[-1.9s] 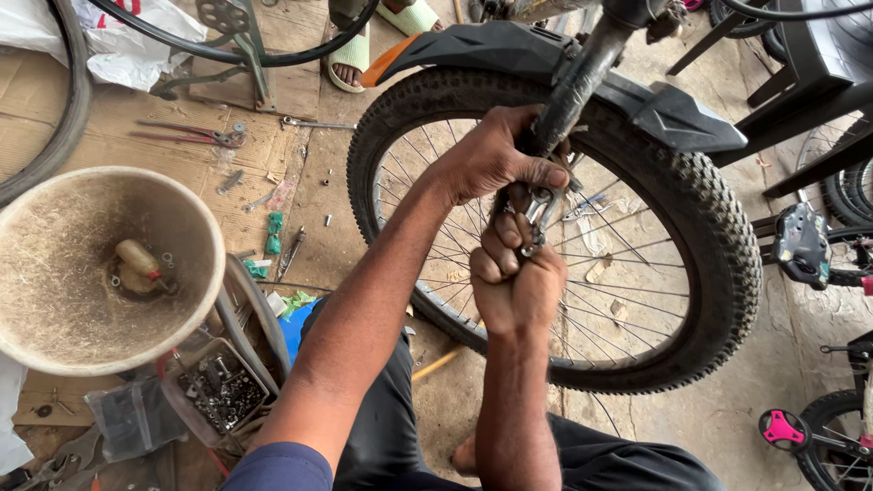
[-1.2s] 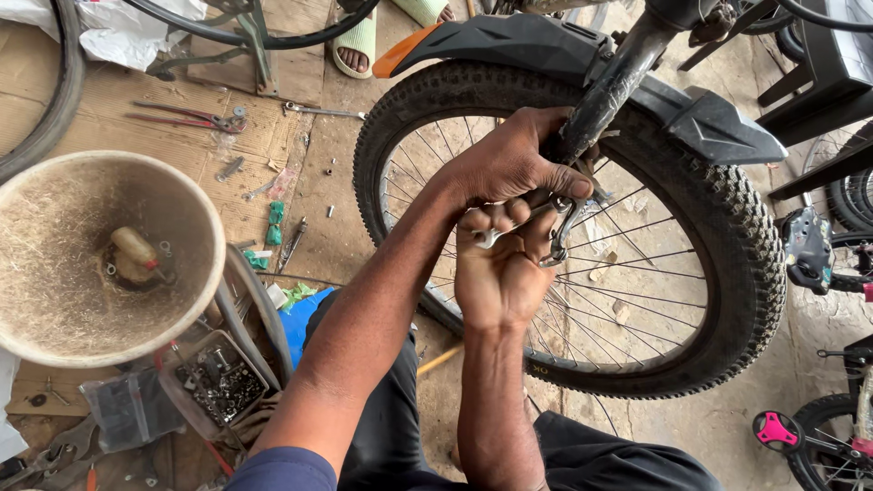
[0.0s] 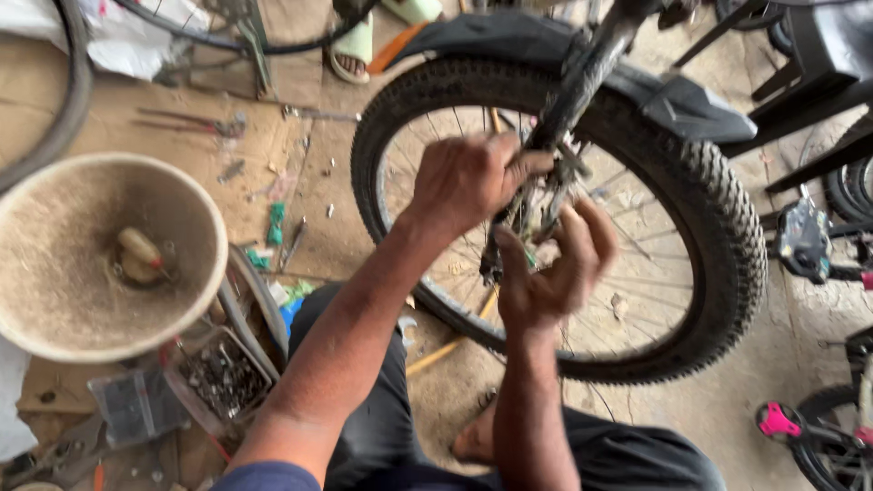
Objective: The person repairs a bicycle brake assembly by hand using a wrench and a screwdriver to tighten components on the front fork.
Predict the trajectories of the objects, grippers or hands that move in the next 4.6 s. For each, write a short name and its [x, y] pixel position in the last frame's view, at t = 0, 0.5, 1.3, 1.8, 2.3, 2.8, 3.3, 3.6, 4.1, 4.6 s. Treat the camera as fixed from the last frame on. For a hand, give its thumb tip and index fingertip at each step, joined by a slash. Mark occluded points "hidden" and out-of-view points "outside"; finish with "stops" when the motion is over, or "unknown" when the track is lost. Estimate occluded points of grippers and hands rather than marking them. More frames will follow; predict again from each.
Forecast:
bicycle with knobby front tire and black-orange mudguard: [559, 215] [560, 216] [584, 231] [598, 230] [602, 230] [597, 228] [590, 227] [584, 226] [580, 223] [611, 240]
small silver open-ended wrench: hidden [519, 173] [545, 162] [551, 158] [557, 155] [554, 162] [558, 166] hidden hidden hidden
left hand: [546, 166]/[506, 171] [545, 169]/[488, 164] [540, 156]/[525, 153] [546, 99]/[512, 120] [544, 136]/[520, 143] [557, 171]/[529, 157] [561, 173]/[528, 164] [543, 124]/[513, 135] [569, 169]/[514, 143] [556, 157]/[516, 151]
right hand: [505, 236]/[556, 219] [596, 104]/[597, 115] [615, 110]/[594, 122] [611, 115]/[591, 125] [610, 109]/[590, 117] [607, 116]/[590, 125] [614, 115]/[590, 115] [614, 113]/[588, 117] [600, 102]/[589, 132] [594, 131]/[580, 156]

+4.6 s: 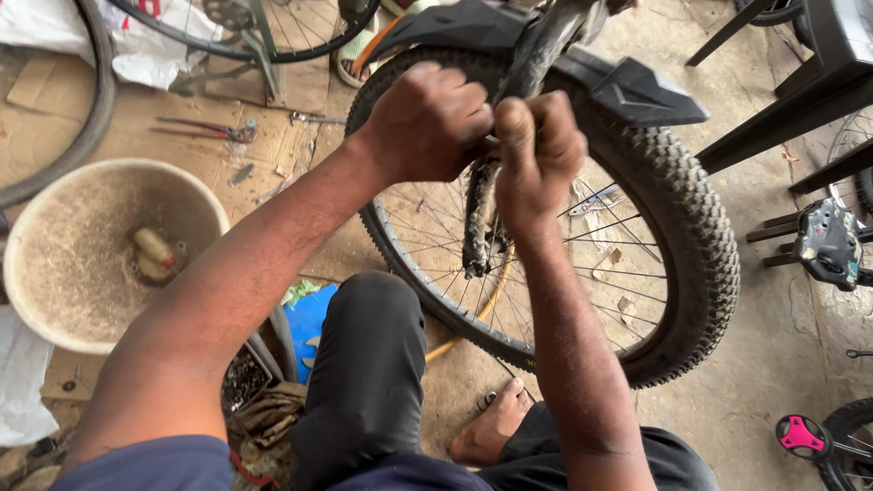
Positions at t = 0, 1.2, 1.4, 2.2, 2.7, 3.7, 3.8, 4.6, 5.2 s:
bicycle with knobby front tire and black-orange mudguard: [539, 211] [518, 233] [518, 233] [502, 207] [589, 234] [574, 220] [565, 225] [573, 253] [595, 242]
small silver open-ended wrench: hidden [432, 249] [486, 265] [688, 327] [840, 353] hidden hidden hidden hidden
left hand: [499, 137]/[459, 131] [431, 260]/[443, 280] [448, 302]/[446, 290] [428, 171]/[451, 195] [509, 176]/[529, 197] [346, 267]/[341, 245] [292, 308]/[280, 307] [260, 294]/[254, 287] [218, 262]/[223, 264]
right hand: [515, 104]/[513, 132] [491, 269]/[487, 254] [463, 282]/[442, 271] [634, 316]/[673, 299] [762, 316]/[830, 301] [720, 329]/[720, 327] [715, 335]/[715, 335] [544, 369]/[544, 358] [538, 356]/[537, 338]

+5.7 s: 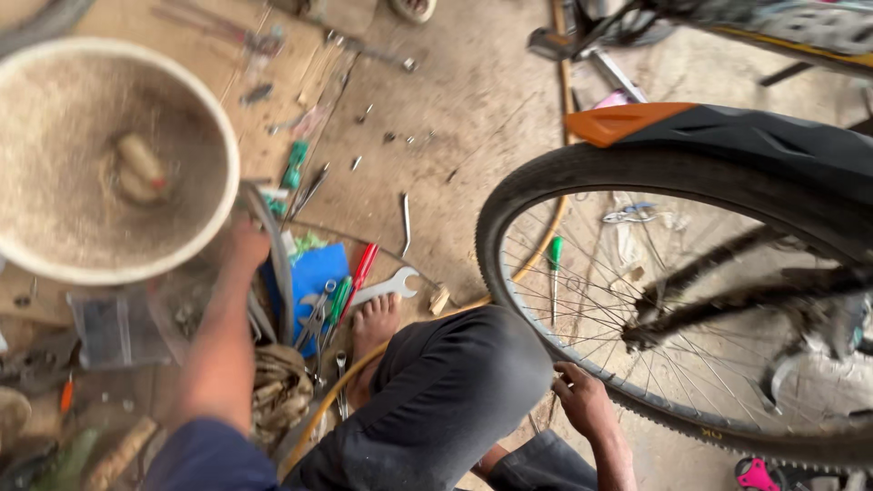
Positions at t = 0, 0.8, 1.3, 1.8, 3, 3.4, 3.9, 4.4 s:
bicycle with knobby front tire and black-orange mudguard: [696, 293] [809, 342] [809, 342] [800, 329] [788, 312] stops
red Y-shaped three-way hex wrench: hidden [706, 392] [783, 421] [774, 418] [746, 403] [741, 400] [741, 402] [742, 379]
left hand: [270, 223]/[253, 220] [654, 425]/[665, 409] [744, 273]/[704, 240] [787, 306]/[742, 294] [840, 303]/[766, 288] [843, 304]/[769, 287] [841, 303]/[777, 283] [824, 290]/[790, 279]
right hand: [553, 377]/[558, 364] [677, 439]/[673, 372] [782, 436]/[771, 402] [771, 421]/[780, 390] [760, 413]/[742, 382] [756, 408]/[736, 378] [745, 407]/[754, 385] [730, 380]/[739, 376]

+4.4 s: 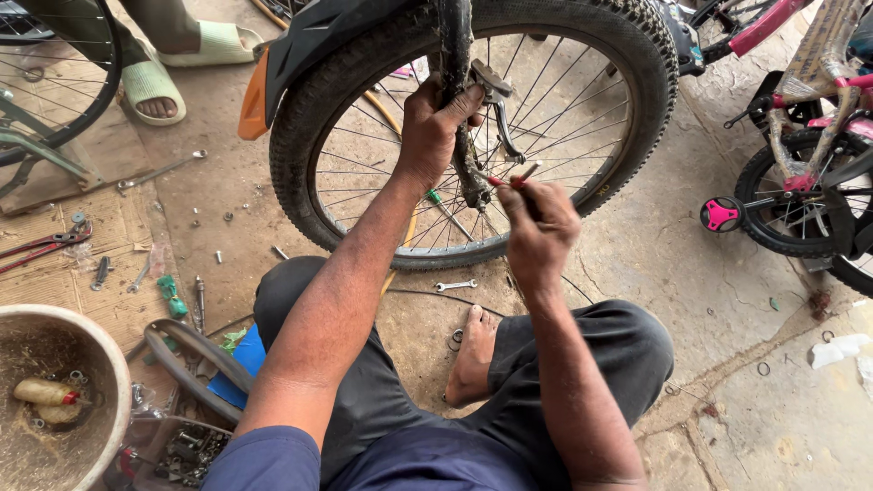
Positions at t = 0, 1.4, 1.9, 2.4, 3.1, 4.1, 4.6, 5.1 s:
bicycle with knobby front tire and black-orange mudguard: [473, 123] [480, 111] [484, 108] [481, 111] [477, 112] [472, 119] [469, 116] [479, 105]
red Y-shaped three-way hex wrench: [513, 184] [498, 150] [496, 148] [480, 150] [484, 144] [448, 295] stops
left hand: [480, 90]/[476, 98] [495, 61]/[484, 74] [497, 61]/[488, 75] [495, 66]/[490, 71] [493, 53]/[482, 76] [483, 77]/[490, 54] [497, 74]/[499, 62] [485, 75]/[497, 61]
right hand: [507, 191]/[511, 184] [506, 154]/[508, 146] [504, 154]/[502, 142] [495, 153]/[482, 145] [462, 157]/[468, 137] [508, 106]/[480, 102] [507, 114]/[488, 116] [494, 107]/[488, 109]

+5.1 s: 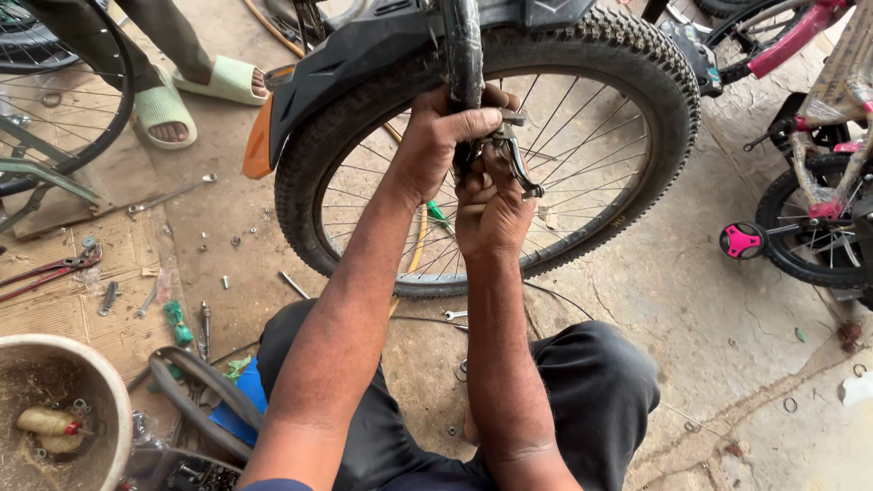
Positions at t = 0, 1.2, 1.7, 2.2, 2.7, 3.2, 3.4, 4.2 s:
bicycle with knobby front tire and black-orange mudguard: [487, 150] [485, 147] [483, 147] [473, 152] [466, 159] stops
left hand: [493, 119]/[506, 103] [505, 118]/[503, 107] [500, 120]/[502, 110] [497, 124]/[497, 117] [496, 128]/[496, 123] [500, 126]/[500, 123] [501, 126]/[501, 124] [498, 134]/[504, 106]
right hand: [502, 146]/[495, 147] [504, 154]/[487, 152] [488, 150]/[480, 150] [492, 158]/[476, 155] [495, 158]/[479, 161] [488, 157]/[481, 164] [496, 159]/[483, 160] [490, 172]/[473, 177]

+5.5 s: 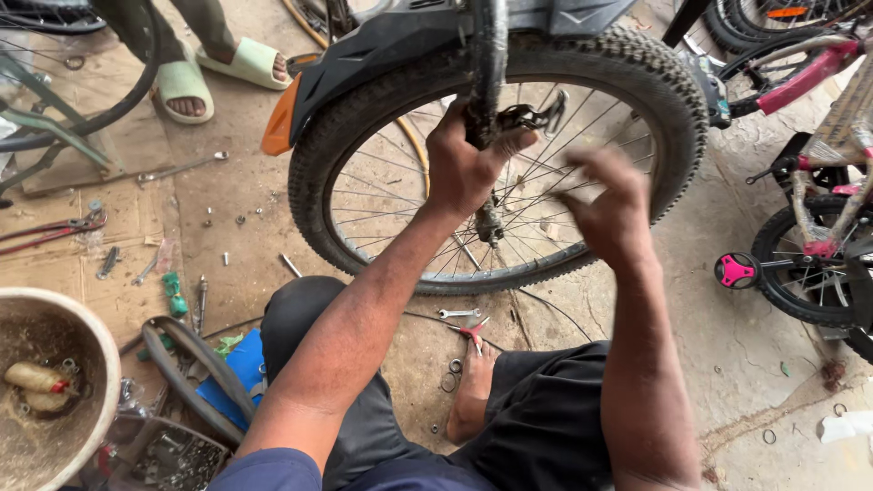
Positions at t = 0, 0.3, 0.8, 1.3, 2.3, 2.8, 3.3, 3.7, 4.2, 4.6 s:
bicycle with knobby front tire and black-orange mudguard: [498, 158] [501, 158] [503, 174] [502, 246] [506, 248] [465, 269] [468, 267] [492, 250] [499, 245] [495, 243]
left hand: [531, 140]/[502, 128] [533, 138]/[493, 103] [460, 62]/[429, 69] [384, 66]/[380, 51] [395, 69]/[382, 68] [306, 114]/[334, 112] [363, 142]/[371, 126] [372, 120]/[394, 114] [381, 114]/[397, 117] [374, 116]/[384, 123]
right hand: [549, 195]/[563, 163] [738, 109]/[708, 129] [708, 219]/[707, 206] [634, 338]/[648, 318] [638, 336]/[651, 317] [536, 381]/[569, 363] [556, 377]/[590, 351] [615, 343]/[633, 315] [620, 339]/[639, 310] [620, 333]/[639, 308]

